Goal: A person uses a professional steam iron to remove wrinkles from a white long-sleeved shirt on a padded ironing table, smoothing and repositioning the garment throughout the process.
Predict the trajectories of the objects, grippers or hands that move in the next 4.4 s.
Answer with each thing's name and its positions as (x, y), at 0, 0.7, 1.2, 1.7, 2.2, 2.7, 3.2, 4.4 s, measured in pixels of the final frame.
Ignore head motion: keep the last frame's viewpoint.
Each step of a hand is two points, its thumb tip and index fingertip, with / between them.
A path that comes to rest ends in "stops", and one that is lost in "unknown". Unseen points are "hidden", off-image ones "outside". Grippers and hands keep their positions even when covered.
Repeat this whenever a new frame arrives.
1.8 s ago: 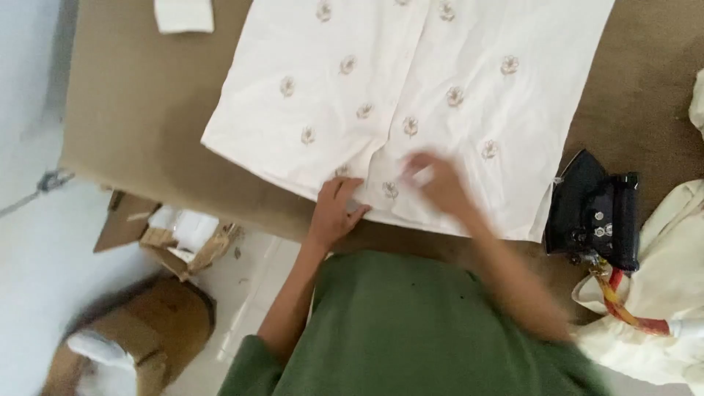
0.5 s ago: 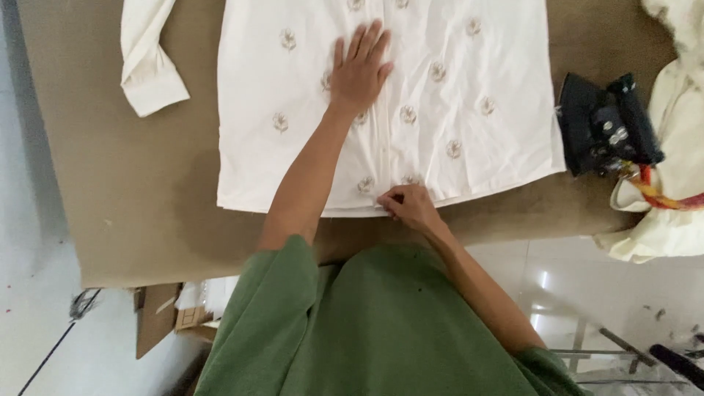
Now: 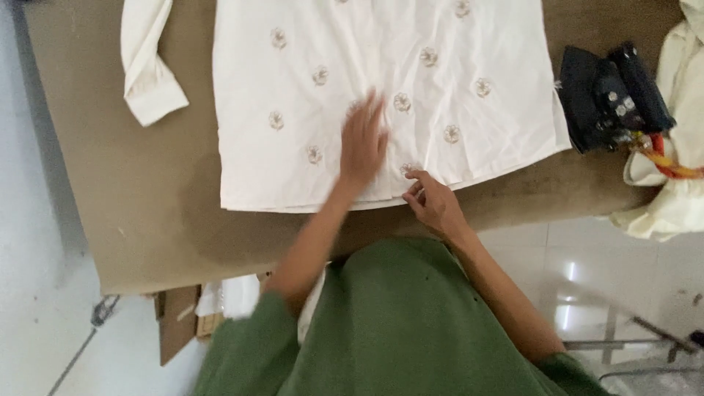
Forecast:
white embroidered long-sleeved shirt: (380, 38) (377, 3) (367, 9) (368, 14) stops
black steam iron with hose: (611, 99) (611, 81) (633, 64) (633, 64) (613, 58) (539, 1) (570, 145) (465, 21)
left hand: (386, 127)/(382, 98) (424, 185)/(421, 170) (427, 177)/(414, 163) (543, 109)/(539, 83) (590, 129)/(573, 93) (602, 160)/(591, 114) (469, 118)/(437, 100) (396, 21)/(367, 3)
right hand: (404, 195)/(406, 174) (624, 64)/(679, 43) (530, 139)/(551, 130) (559, 137)/(556, 152) (624, 6)/outside outside (559, 121)/(569, 115) outside

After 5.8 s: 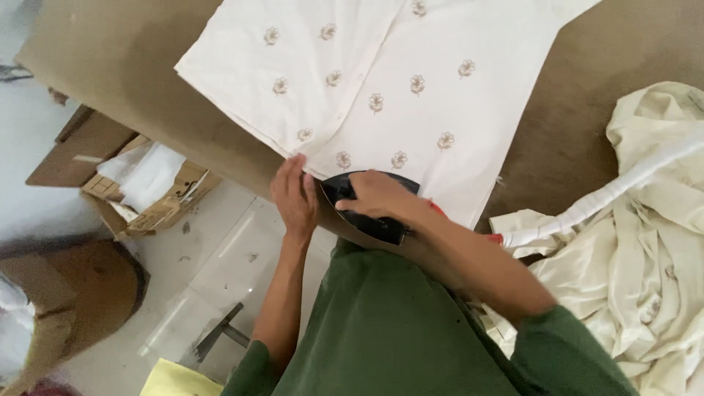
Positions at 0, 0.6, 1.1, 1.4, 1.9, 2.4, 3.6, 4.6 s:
black steam iron with hose: (372, 205) (446, 177) (416, 208) (399, 198) (383, 182) (366, 69) (196, 85) (216, 87)
left hand: (308, 176)/(302, 158) (334, 187)/(330, 167) (317, 182)/(320, 172) (297, 160)/(305, 149) (307, 172)/(305, 170) (308, 177)/(306, 175) (157, 26)/(154, 22) outside
right hand: (336, 205)/(356, 191) (417, 184)/(433, 177) (392, 199)/(408, 197) (381, 174)/(400, 181) (371, 171)/(387, 171) (356, 35)/(381, 51) (154, 77)/(188, 79) (177, 98)/(203, 99)

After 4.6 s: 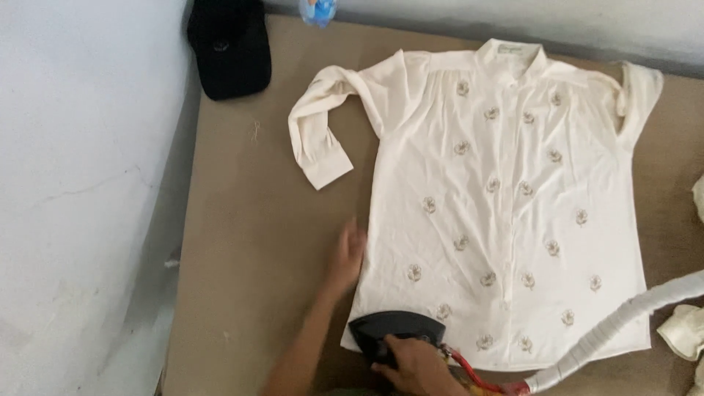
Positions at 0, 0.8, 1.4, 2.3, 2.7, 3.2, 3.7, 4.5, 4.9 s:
black steam iron with hose: (398, 339) (380, 249) (468, 357) (503, 353) (493, 254) (469, 275) (483, 351) (678, 264) (678, 383)
left hand: (364, 242)/(354, 223) (346, 348)/(347, 354) (408, 248)/(401, 234) (509, 208)/(525, 179) (451, 171)/(451, 143) (411, 236)/(413, 212) (407, 296)/(396, 269) (567, 363)/(572, 331) (570, 344)/(552, 314)
right hand: (376, 373)/(391, 356) (342, 238)/(364, 230) (429, 323)/(438, 317) (484, 326)/(491, 313) (486, 223)/(500, 228) (423, 263)/(437, 260) (438, 334)/(447, 319) (624, 236)/(642, 248) (608, 389)/(614, 382)

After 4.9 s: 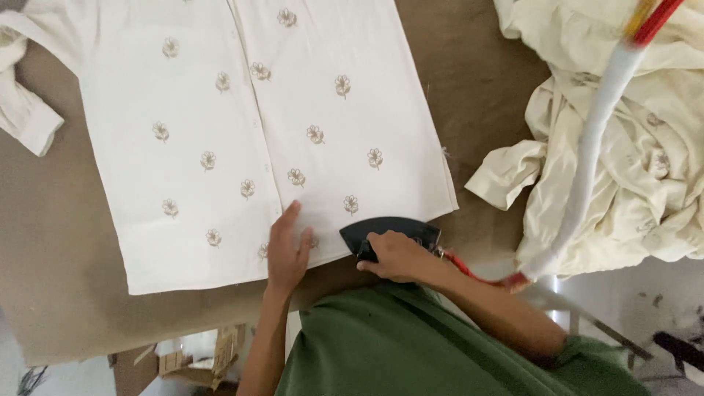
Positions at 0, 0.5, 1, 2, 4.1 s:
white embroidered long-sleeved shirt: (246, 97) (246, 97) (246, 97) (279, 210) outside
black steam iron with hose: (392, 242) (448, 102) (474, 69) stops
left hand: (312, 232)/(303, 206) (245, 239)/(226, 221) (147, 245)/(123, 244) (160, 180)/(145, 164) outside
right hand: (360, 264)/(378, 254) (432, 63)/(450, 69) (433, 133)/(450, 115) (362, 132)/(368, 90) outside

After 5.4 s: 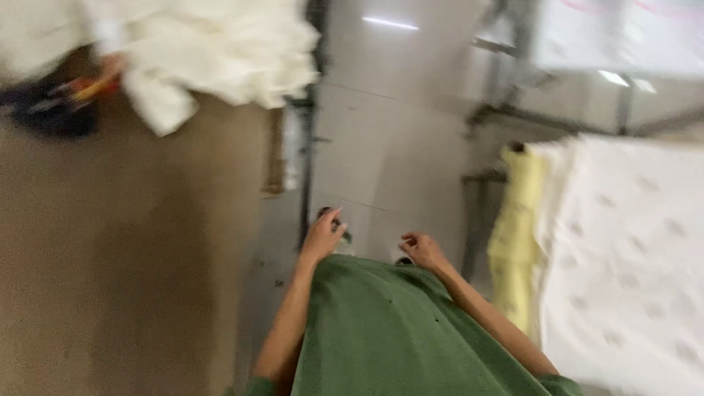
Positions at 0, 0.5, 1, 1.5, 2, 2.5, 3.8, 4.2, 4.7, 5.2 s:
black steam iron with hose: (55, 108) (55, 108) (123, 251) (96, 391) outside stops
cream embroidered long-sleeved shirt: hidden (197, 34) (197, 34) (244, 136) (304, 213) (302, 246) (412, 392) outside (307, 390) (312, 387)
left hand: (342, 228)/(338, 212) (109, 146)/(80, 131) (139, 236)/(133, 236) (126, 350)/(119, 354) (259, 367)/(258, 362) outside outside unknown
right hand: (398, 248)/(398, 241) (187, 148)/(186, 137) (148, 109)/(129, 97) (222, 241)/(214, 231) (270, 299)/(258, 299) (239, 330)/(238, 324) (374, 267)/(371, 266) (286, 262)/(272, 266) (244, 271)/(234, 250) (207, 253)/(216, 242)

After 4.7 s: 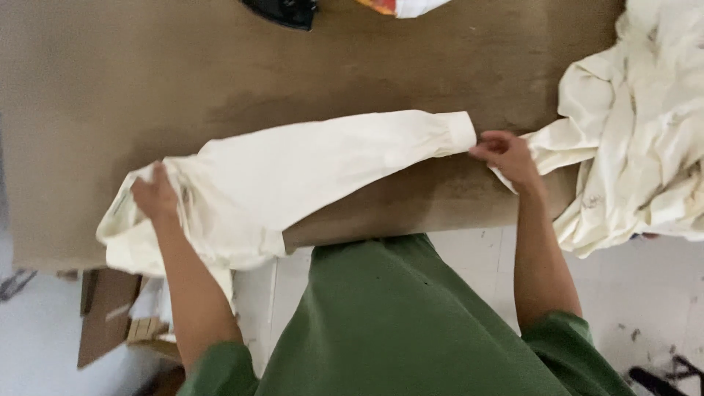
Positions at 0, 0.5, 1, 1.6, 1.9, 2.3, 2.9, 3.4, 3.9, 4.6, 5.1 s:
black steam iron with hose: (283, 10) (283, 10) (283, 10) (283, 10) (283, 10) (283, 10) (283, 10) (283, 10) (283, 10) (492, 72) (442, 122)
cream embroidered long-sleeved shirt: (236, 198) (238, 199) (237, 204) (245, 195) (248, 196) (241, 191) (226, 189) stops
left hand: (160, 162)/(141, 178) (139, 161)/(120, 179) (137, 159)/(118, 177) (148, 146)/(129, 164) (153, 144)/(125, 160) (153, 139)/(130, 142) (321, 138)/(295, 113) (429, 115)/(413, 81) (427, 112)/(406, 74) (433, 114)/(415, 80) (339, 181)/(332, 165)
right hand: (469, 148)/(483, 134) (462, 96)/(473, 106) (455, 120)/(455, 117) (474, 88)/(476, 80) (468, 84)/(477, 85) (469, 73)/(482, 82) (470, 72)/(480, 79) (476, 70)/(509, 70) outside (469, 60)/(502, 67) (416, 128)/(443, 120)

